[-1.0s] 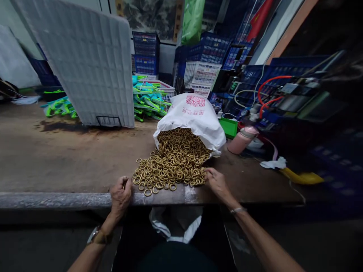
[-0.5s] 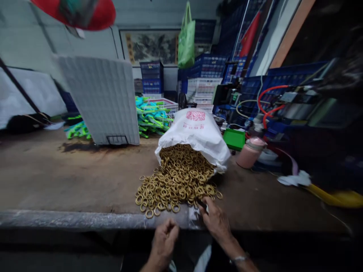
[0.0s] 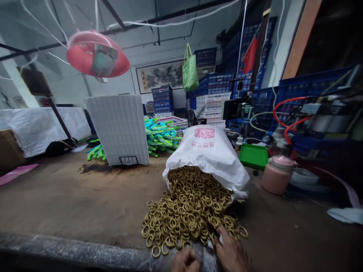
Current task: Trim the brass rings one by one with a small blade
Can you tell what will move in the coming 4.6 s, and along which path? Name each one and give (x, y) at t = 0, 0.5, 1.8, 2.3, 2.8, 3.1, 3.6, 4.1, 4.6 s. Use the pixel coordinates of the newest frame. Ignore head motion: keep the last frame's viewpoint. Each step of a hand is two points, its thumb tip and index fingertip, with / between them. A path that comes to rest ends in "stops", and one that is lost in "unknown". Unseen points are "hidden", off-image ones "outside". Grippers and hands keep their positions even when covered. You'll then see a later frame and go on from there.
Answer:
small dark blade with white-wrapped handle: (214, 232) (231, 231) (203, 263) outside (197, 264) (186, 244) (196, 249) (196, 243) (195, 247)
brass ring: hidden hidden (193, 270) (188, 261) outside outside hidden hidden hidden
brass ring: hidden hidden hidden hidden hidden hidden (186, 254) (182, 265) (181, 264)
handful of brass rings: hidden hidden hidden hidden hidden outside outside (168, 271) hidden
left hand: (201, 259)/(197, 266) (201, 255)/(203, 252) (195, 265)/outside (190, 267)/outside outside (172, 267)/outside (173, 259)/(173, 264) (183, 262)/(183, 265) (180, 259)/outside
right hand: (217, 235)/(214, 231) (221, 236)/(224, 241) (195, 260)/outside outside outside/(201, 267) (192, 253)/(192, 244) (190, 248)/(191, 252) (183, 251)/(184, 257) (183, 251)/(184, 264)

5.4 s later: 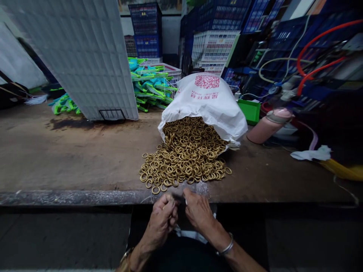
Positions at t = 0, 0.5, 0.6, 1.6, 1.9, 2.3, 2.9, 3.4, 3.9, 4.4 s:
small dark blade with white-wrapped handle: (180, 199) (174, 175) (174, 175) (186, 189) (186, 189) (182, 194) (186, 184) (174, 179) (180, 192) (187, 186)
brass ring: hidden hidden hidden (176, 188) (177, 188) (175, 190) (177, 204) hidden hidden hidden
handful of brass rings: hidden (163, 217) (162, 214) hidden hidden hidden (169, 222) (163, 211) hidden hidden
left hand: (176, 201)/(174, 209) (167, 196)/(172, 201) (166, 196)/(171, 197) (177, 194)/(180, 194) (179, 191)/(179, 198) (178, 191)/(176, 198) (175, 203)/(176, 210) (166, 194)/(169, 199) (175, 192)/(175, 198) (179, 193)/(180, 201)
right hand: (193, 201)/(186, 197) (184, 178)/(179, 175) (184, 177)/(179, 175) (177, 186)/(178, 188) (178, 186)/(179, 194) (186, 197)/(179, 195) (193, 190)/(187, 186) (181, 184)/(180, 181) (179, 194)/(178, 195) (179, 188)/(182, 200)

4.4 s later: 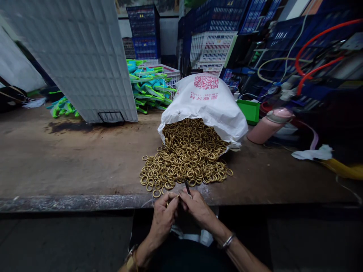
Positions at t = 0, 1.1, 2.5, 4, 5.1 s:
small dark blade with white-wrapped handle: (188, 189) (180, 203) (170, 185) (187, 185) (186, 191)
brass ring: (178, 196) (170, 198) hidden hidden hidden
right hand: (180, 192)/(183, 203) (188, 208)/(180, 202) (179, 187)/(175, 184) (178, 187)/(180, 193) (176, 187)/(177, 193)

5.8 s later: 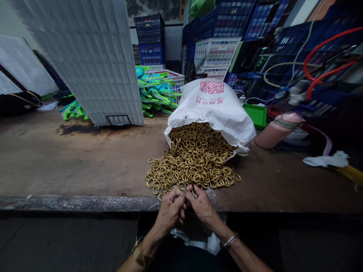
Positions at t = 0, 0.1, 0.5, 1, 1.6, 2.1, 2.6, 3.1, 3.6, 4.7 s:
small dark blade with white-wrapped handle: (193, 189) (194, 189) (194, 189) (194, 196) (184, 200) (184, 200) (179, 202) (173, 208) (184, 189) (181, 187)
brass ring: (184, 194) (185, 194) (185, 195) (182, 193) (177, 195) (177, 195) (171, 199) (161, 203) (157, 199) (153, 198)
left hand: (186, 194)/(186, 202) (187, 194)/(186, 202) (187, 196)/(187, 204) (183, 193)/(182, 200) (182, 195)/(181, 198) (181, 195)/(181, 198) (176, 200)/(174, 208) (166, 206)/(166, 215) (158, 204)/(160, 207) (155, 198)/(158, 198)
right hand: (184, 190)/(187, 197) (185, 190)/(187, 197) (185, 189)/(186, 197) (189, 194)/(187, 197) (194, 206)/(185, 199) (195, 205)/(186, 199) (191, 204)/(184, 198) (183, 205)/(177, 199) (193, 192)/(185, 186) (191, 189)/(183, 186)

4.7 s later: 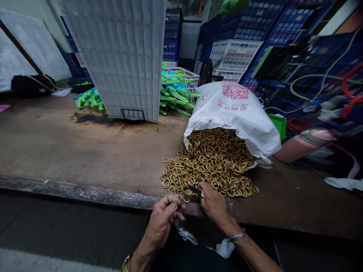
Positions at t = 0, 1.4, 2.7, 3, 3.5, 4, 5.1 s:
small dark blade with white-wrapped handle: (196, 191) (212, 179) (212, 192) (202, 194) (215, 186) (196, 198) (217, 185)
brass ring: hidden hidden (205, 192) (202, 189) (201, 198) (184, 208) hidden
left hand: (178, 201)/(181, 202) (178, 187)/(176, 195) (208, 190)/(203, 196) (208, 190)/(204, 196) (203, 199)/(201, 207) (187, 191)/(189, 195) (207, 192)/(204, 198)
right hand: (207, 194)/(199, 190) (200, 181)/(203, 186) (208, 191)/(206, 194) (214, 202)/(204, 195) (223, 195)/(215, 189) (207, 201)/(199, 194) (206, 187)/(207, 195)

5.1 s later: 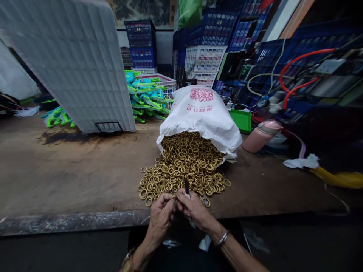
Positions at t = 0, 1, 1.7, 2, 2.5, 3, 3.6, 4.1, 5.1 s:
small dark blade with white-wrapped handle: (187, 188) (186, 214) (208, 199) (204, 198) (198, 214) (201, 213) (191, 221) (205, 203) (201, 206)
brass ring: (175, 197) (182, 215) (189, 226) hidden hidden hidden hidden hidden hidden
brass ring: hidden hidden hidden hidden (192, 216) (191, 220) (187, 217) (186, 226) hidden
brass ring: hidden hidden hidden hidden hidden hidden (202, 208) (202, 208) (189, 219)
handful of brass rings: hidden hidden (184, 244) (185, 236) hidden hidden hidden (184, 247) (180, 227)
left hand: (176, 197)/(176, 203) (185, 216)/(184, 220) (191, 220)/(195, 232) (192, 218)/(192, 215) (193, 213)/(192, 219) (192, 220)/(190, 231) (192, 220)/(188, 226) (189, 224)/(192, 235) (192, 220)/(191, 215)
right hand: (176, 192)/(179, 200) (191, 219)/(186, 220) (210, 203)/(210, 199) (208, 200)/(208, 198) (198, 215)/(197, 215) (193, 214)/(193, 220) (202, 230)/(192, 222) (210, 210)/(206, 204) (191, 219)/(193, 221)

